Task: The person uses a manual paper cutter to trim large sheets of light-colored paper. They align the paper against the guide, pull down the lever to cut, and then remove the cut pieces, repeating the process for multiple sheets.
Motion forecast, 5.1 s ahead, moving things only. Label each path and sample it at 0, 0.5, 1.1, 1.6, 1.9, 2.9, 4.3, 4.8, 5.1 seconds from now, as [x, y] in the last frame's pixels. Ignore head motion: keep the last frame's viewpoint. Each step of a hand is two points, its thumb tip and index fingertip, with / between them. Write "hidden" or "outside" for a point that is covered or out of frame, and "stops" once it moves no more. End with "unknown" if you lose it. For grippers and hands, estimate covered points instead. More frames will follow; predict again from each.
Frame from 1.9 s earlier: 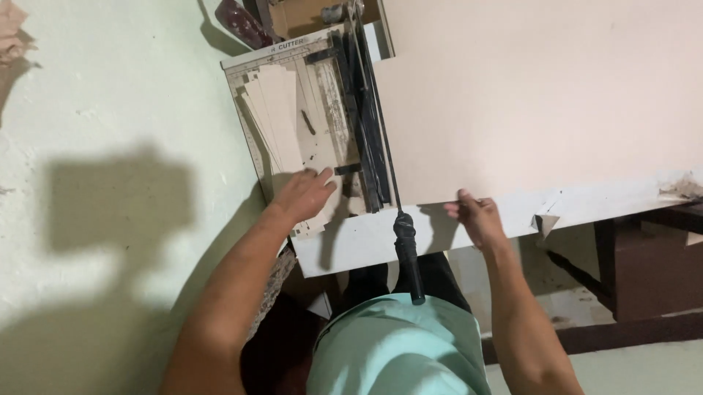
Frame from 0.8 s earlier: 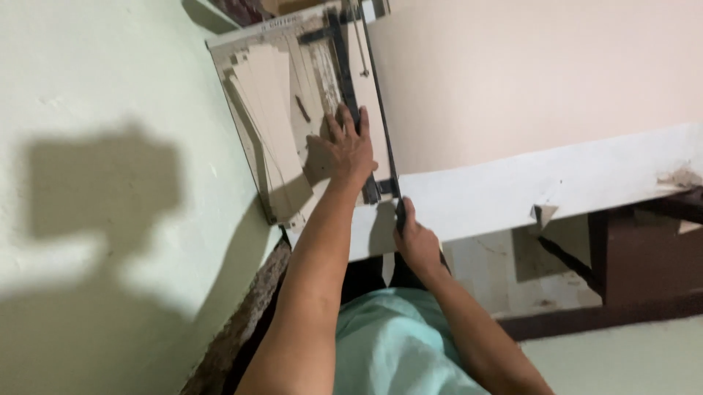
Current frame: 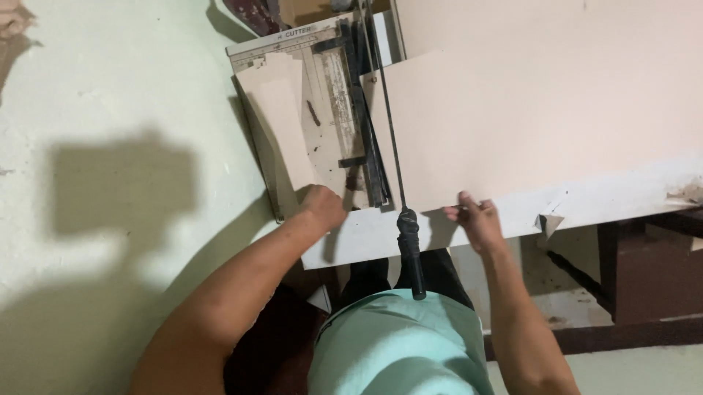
large cream paper sheet: [533, 123] [525, 97] [539, 95] [539, 95] [521, 120] [533, 96] [501, 98] [502, 94] [514, 94]
cream paper strip: hidden hidden [379, 109] [367, 122] [294, 138] [292, 131] hidden hidden hidden
cream paper strip: hidden hidden hidden hidden hidden [381, 111] [281, 131] stops
left hand: [322, 213]/[320, 218] [383, 162]/[375, 110] [380, 169]/[369, 117] [382, 197]/[376, 201] [329, 180]/[334, 175] [381, 173]/[372, 120] [372, 165]/[367, 124] [380, 171]/[371, 118] [380, 169]/[372, 116]
right hand: [462, 191]/[465, 201] [438, 169]/[436, 179] [401, 236]/[411, 204] [457, 171]/[460, 179] [455, 187]/[451, 196] [403, 243]/[417, 207] [443, 171]/[436, 182] [396, 245]/[414, 200] [398, 236]/[412, 205]

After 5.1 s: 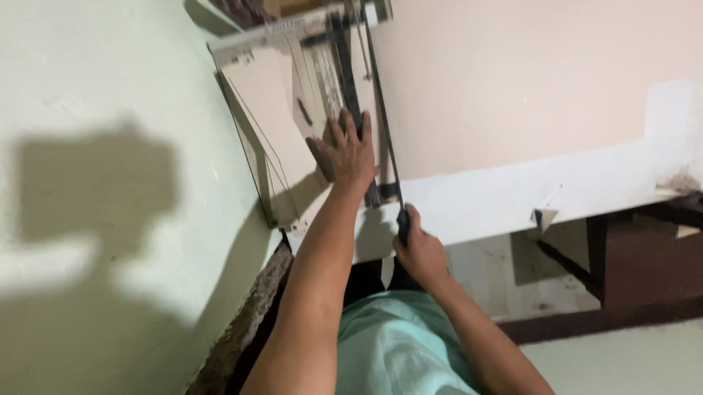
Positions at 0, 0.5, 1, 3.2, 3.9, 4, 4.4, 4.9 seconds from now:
large cream paper sheet: [514, 88] [519, 85] [488, 89] [553, 95] [487, 100] [492, 91] [481, 93] [493, 87]
cream paper strip: [371, 104] [314, 124] [282, 122] hidden hidden hidden hidden hidden
left hand: [376, 166]/[367, 111] [346, 203]/[342, 208] [378, 161]/[367, 113] [304, 145]/[258, 117] [357, 162]/[349, 136] [364, 157]/[354, 125] [383, 159]/[367, 107] [375, 162]/[366, 108]
right hand: [396, 236]/[410, 203] [453, 160]/[454, 167] [423, 170]/[418, 176] outside [451, 170]/[452, 176] [445, 167]/[444, 172] [437, 159]/[433, 166] [399, 235]/[412, 201]

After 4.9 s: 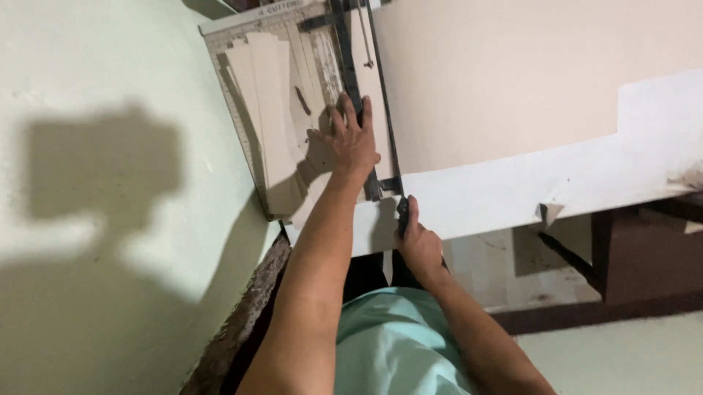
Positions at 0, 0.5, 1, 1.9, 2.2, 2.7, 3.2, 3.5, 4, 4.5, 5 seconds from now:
black-handled cutter lever: [403, 201] [411, 212] [411, 212] [409, 197] [416, 217] [416, 217] [416, 217] [409, 209] [418, 215] stops
large cream paper sheet: [500, 82] [500, 82] [487, 108] [500, 76] [500, 76] [486, 110] [474, 81] [480, 83] [486, 76] [458, 97] [462, 78]
cream paper strip: [373, 90] [367, 114] [263, 136] [251, 137] stops
cream paper strip: hidden hidden hidden [374, 98] [382, 111] [280, 163] [253, 147] stops
cream paper strip: hidden hidden hidden hidden hidden hidden hidden hidden [381, 102] [267, 148] [267, 123]
left hand: [378, 158]/[369, 101] [379, 190]/[386, 177] [351, 164]/[352, 139] [382, 166]/[372, 108] [383, 167]/[396, 149] [342, 193]/[340, 185] [385, 161]/[372, 106] [382, 162]/[372, 106] [386, 153]/[398, 147] [356, 164]/[355, 144] [381, 159]/[370, 104]
right hand: [402, 234]/[416, 199] [463, 173]/[471, 176] [461, 181]/[455, 191] [406, 232]/[419, 199] [425, 236]/[430, 204] [469, 181]/[466, 193] [440, 165]/[438, 190] [400, 246]/[420, 202] [450, 202]/[439, 204] [439, 174]/[436, 185] [411, 219]/[425, 190]

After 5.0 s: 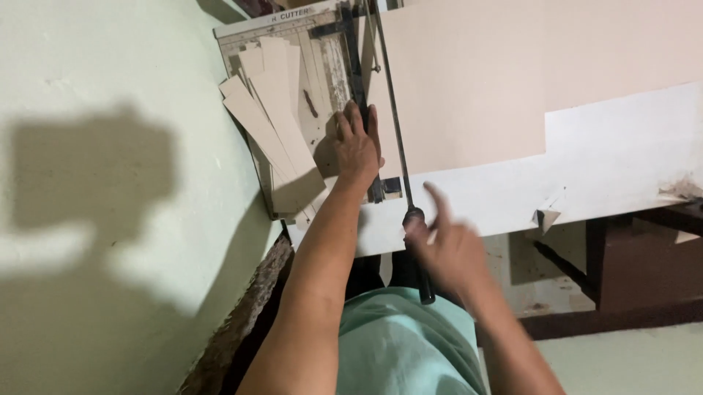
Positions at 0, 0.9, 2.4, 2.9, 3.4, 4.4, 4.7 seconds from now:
large cream paper sheet: [457, 88] [467, 88] [456, 92] [443, 101] [438, 96] [451, 95] [455, 98]
cream paper strip: hidden [312, 128] [299, 140] hidden hidden hidden hidden
cream paper strip: hidden hidden [367, 112] [298, 132] [296, 137] [296, 137] hidden
cream paper strip: hidden hidden hidden hidden hidden [376, 101] [302, 142]
left hand: [378, 163]/[369, 110] [346, 206]/[344, 210] [382, 185]/[376, 196] [369, 159]/[368, 125] [380, 163]/[371, 106] [390, 182]/[388, 174] [331, 198]/[332, 197]
right hand: [407, 219]/[420, 193] [466, 159]/[467, 171] [444, 183]/[453, 180] [433, 179]/[428, 186] [425, 195]/[430, 193] [445, 198]/[459, 175] [502, 156]/[511, 135]

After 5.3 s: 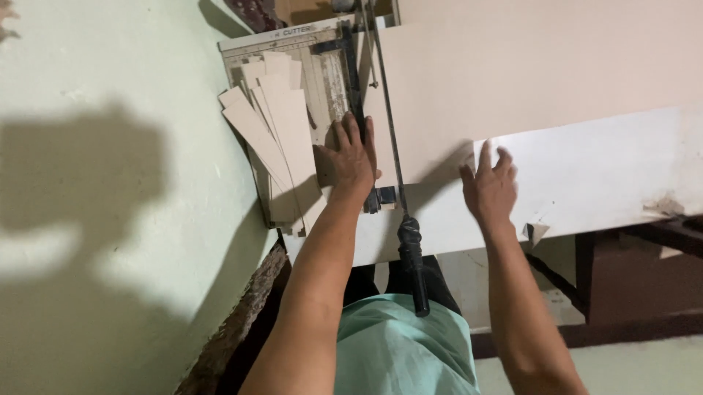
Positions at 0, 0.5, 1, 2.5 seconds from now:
large cream paper sheet: [417, 104] [428, 106] [428, 106] [395, 111]
cream paper strip: hidden [377, 116] [367, 117] [295, 152]
left hand: [377, 173]/[367, 120] [376, 175]/[368, 120] [362, 158]/[372, 154] [376, 174]/[370, 117]
right hand: [460, 175]/[478, 148] [396, 243]/[410, 211] [426, 217]/[439, 182] [451, 167]/[454, 149]

